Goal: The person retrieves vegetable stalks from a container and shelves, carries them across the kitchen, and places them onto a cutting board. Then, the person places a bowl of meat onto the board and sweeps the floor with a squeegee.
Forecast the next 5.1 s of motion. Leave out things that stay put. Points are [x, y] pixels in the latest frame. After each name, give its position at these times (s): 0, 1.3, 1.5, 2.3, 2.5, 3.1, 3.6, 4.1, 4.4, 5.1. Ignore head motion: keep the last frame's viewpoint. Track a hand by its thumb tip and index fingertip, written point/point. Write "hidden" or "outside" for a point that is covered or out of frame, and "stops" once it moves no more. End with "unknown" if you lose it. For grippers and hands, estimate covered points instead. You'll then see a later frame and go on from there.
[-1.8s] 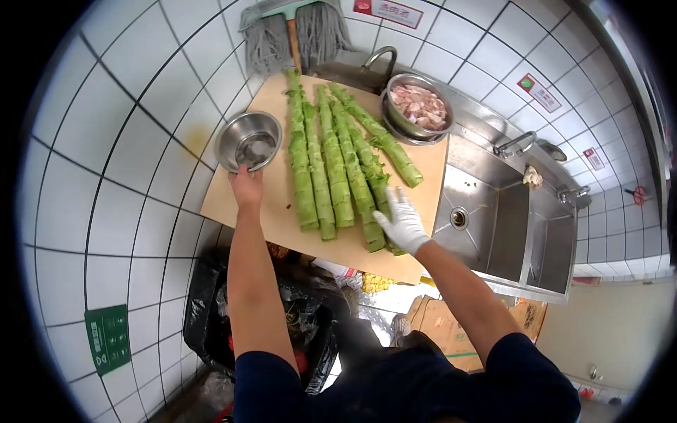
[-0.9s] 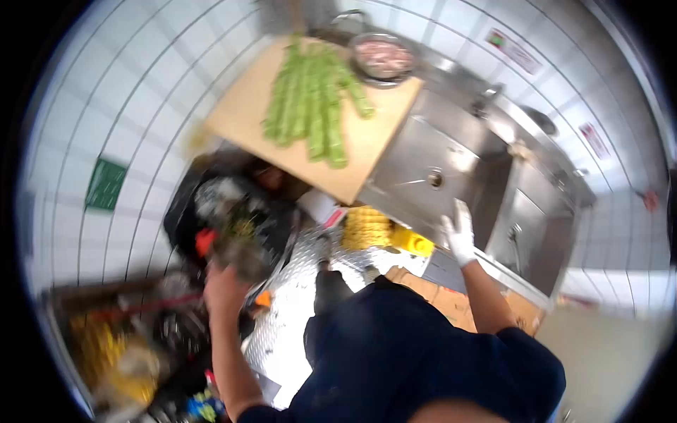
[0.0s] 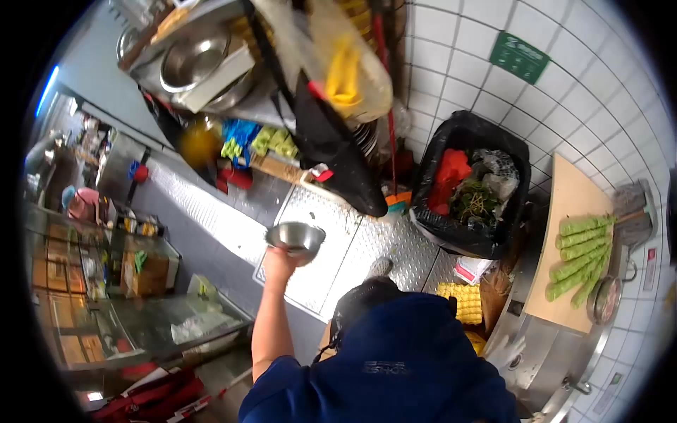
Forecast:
stacked steel bowls of raw meat: [605, 299] [605, 299] [605, 299] [605, 303] [603, 308] [584, 327] [583, 331] [583, 333] [585, 332] [600, 218]
left hand: [304, 257]/[288, 250] [444, 211]/[447, 197] [470, 238]/[474, 224] [425, 285]/[427, 273] [458, 290]/[455, 277] [463, 296]/[463, 283] [488, 295]/[489, 283] [588, 322]/[587, 313] [587, 319]/[588, 314] [594, 208]/[594, 200]
right hand: [508, 338]/[525, 338] [514, 355]/[520, 362] [543, 349]/[541, 346] [593, 319]/[592, 317] [589, 327]/[589, 324] [566, 347]/[569, 343] [568, 351]/[569, 348] [562, 350]/[563, 348] [565, 351]/[567, 346] [594, 244]/[592, 240]

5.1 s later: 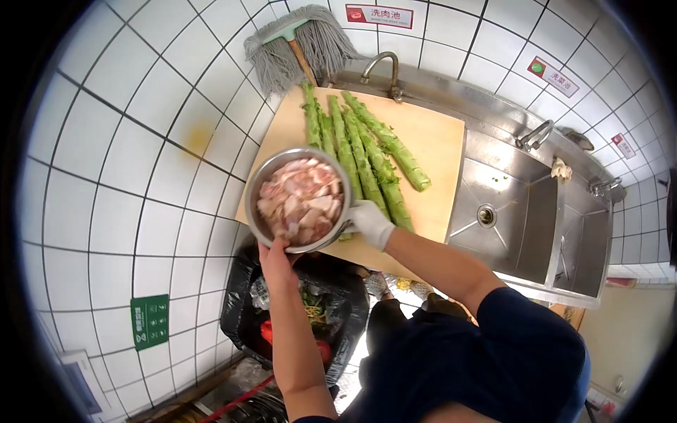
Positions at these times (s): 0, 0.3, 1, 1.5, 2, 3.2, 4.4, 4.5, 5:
stacked steel bowls of raw meat: [299, 200] [262, 216] [275, 137] [296, 98] stops
bunch of green celtuce stalks: [362, 159] [362, 159] [355, 171] [345, 171] [329, 175] stops
left hand: [285, 241]/[274, 225] [253, 249]/[245, 238] [270, 157]/[261, 156] [296, 111]/[285, 117] [315, 332]/[290, 331] outside outside outside outside
right hand: [341, 217]/[335, 212] [296, 218]/[294, 215] [390, 182]/[408, 152] [353, 211]/[385, 182] [436, 236]/[446, 203] outside outside outside outside

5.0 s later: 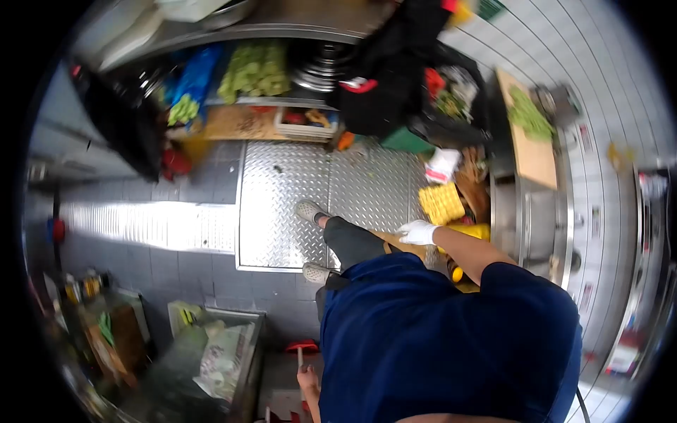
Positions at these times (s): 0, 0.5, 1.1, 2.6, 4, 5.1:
red-handled squeegee with orange head: [396, 36] [396, 36] [396, 36] [481, 74] [310, 235] [361, 209]
left hand: [308, 365]/[306, 365] [288, 310]/[281, 306] [453, 126]/[442, 115] [509, 79]/[503, 80] [312, 231]/[303, 229] [361, 208]/[359, 206]
right hand: [401, 238]/[399, 229] [458, 269]/[457, 266] [481, 284]/[481, 286] [500, 257]/[497, 257] [346, 239]/[343, 240] [467, 208]/[450, 202]

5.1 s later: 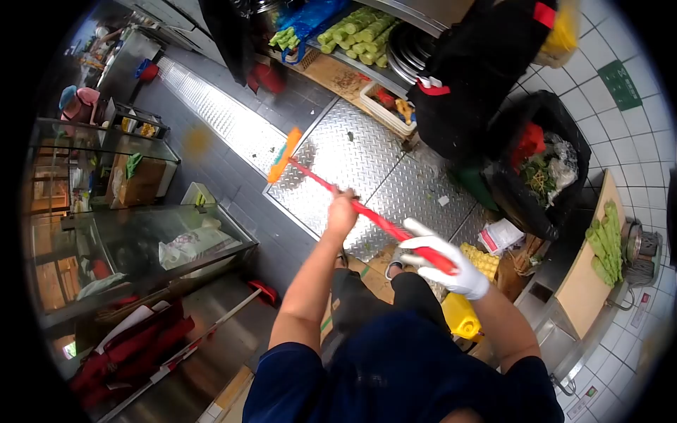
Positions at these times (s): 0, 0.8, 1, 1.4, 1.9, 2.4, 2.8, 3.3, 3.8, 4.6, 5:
red-handled squeegee with orange head: [349, 202] [352, 171] [425, 188] [496, 250] [458, 240] [473, 284] [394, 335] [480, 301] [448, 270] [324, 299] [343, 296]
left hand: [356, 203]/[355, 201] [354, 166]/[350, 166] [430, 192]/[430, 188] [499, 255]/[500, 249] [470, 237]/[465, 235] [476, 297]/[476, 291] [393, 346]/[392, 343] [483, 313]/[482, 308] [453, 288]/[450, 286] [322, 315]/[331, 304] [318, 337]/[323, 330]
right hand: [422, 273]/[407, 250] [389, 177]/[389, 181] [485, 215]/[487, 221] [565, 300]/[545, 288] [537, 269]/[520, 260] [513, 368]/[501, 343] [420, 389]/[409, 375] [502, 352]/[501, 348] [502, 338]/[488, 319] [292, 366]/[282, 364] [332, 372]/[316, 353]

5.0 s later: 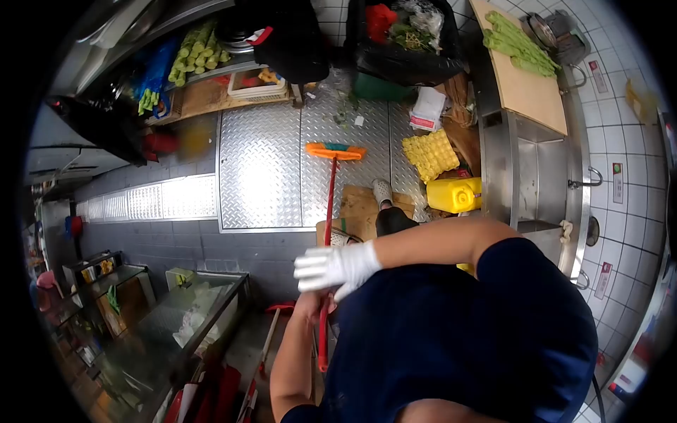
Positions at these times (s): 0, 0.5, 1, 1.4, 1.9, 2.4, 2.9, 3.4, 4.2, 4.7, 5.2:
red-handled squeegee with orange head: [327, 245] [324, 193] [308, 269] [269, 311] [251, 367] [260, 361] [262, 356] [262, 356] hidden hidden hidden
left hand: [321, 285]/[323, 278] [333, 207]/[330, 198] [322, 292]/[322, 281] [263, 367]/[259, 347] [228, 411]/[232, 404] [238, 412]/[245, 410] [249, 399]/[257, 396] [261, 317]/[262, 322] [133, 263]/[132, 263] [101, 253]/[101, 254] [89, 279]/[92, 283]
right hand: [340, 295]/[307, 283] [441, 185]/[437, 159] [439, 176]/[434, 156] [385, 194]/[371, 179] [342, 225]/[324, 212] [329, 221]/[313, 204] [296, 152]/[285, 139] [246, 104]/[241, 94] [183, 154]/[190, 153] [142, 161]/[143, 158] [55, 189]/[56, 187]

